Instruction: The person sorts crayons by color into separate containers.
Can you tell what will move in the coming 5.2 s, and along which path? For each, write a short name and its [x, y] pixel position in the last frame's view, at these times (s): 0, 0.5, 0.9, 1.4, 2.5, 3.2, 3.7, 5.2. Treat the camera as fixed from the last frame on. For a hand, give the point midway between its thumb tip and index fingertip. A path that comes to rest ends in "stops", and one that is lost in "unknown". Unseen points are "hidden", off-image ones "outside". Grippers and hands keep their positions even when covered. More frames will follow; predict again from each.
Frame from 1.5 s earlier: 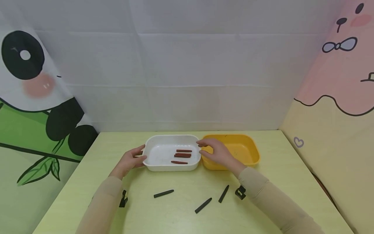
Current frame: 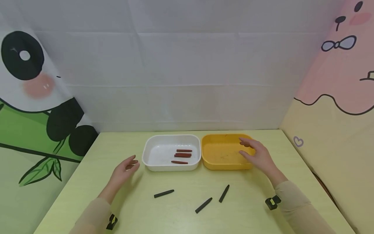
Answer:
black crayon: [164, 193] [164, 193] [164, 193] [164, 193] [164, 193] [166, 191] [169, 188] [213, 154]
left hand: [133, 159] [138, 167] [148, 172] [158, 180] [163, 188] [163, 190] [167, 187] [208, 154]
right hand: [234, 145] [246, 142] [251, 140] [250, 144] stops

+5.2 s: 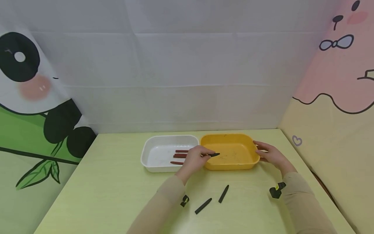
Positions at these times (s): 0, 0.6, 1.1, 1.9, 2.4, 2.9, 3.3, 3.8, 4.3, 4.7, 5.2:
black crayon: [212, 155] [214, 147] [215, 143] [215, 156] stops
left hand: [207, 155] [209, 146] [210, 142] [210, 148] [204, 156] [198, 168] [198, 181] [200, 193] [201, 200] [202, 203] [198, 200]

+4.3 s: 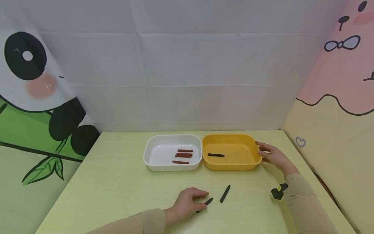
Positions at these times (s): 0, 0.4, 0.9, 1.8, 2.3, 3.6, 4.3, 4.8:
black crayon: [205, 205] [206, 205] [205, 202] [205, 182] [210, 165] [223, 151] [221, 153] [220, 163]
left hand: [203, 200] [204, 203] [200, 200] [200, 182] [204, 163] [217, 149] stops

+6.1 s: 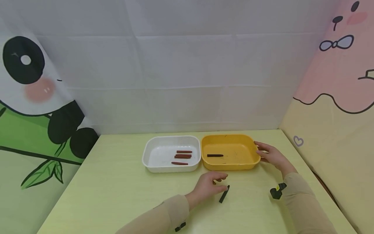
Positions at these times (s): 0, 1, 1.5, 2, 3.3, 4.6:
black crayon: [224, 194] [225, 193] [225, 193] [226, 193] [220, 158] [222, 150]
left hand: [222, 180] [222, 192] [220, 193] [218, 192] [212, 158] [214, 148]

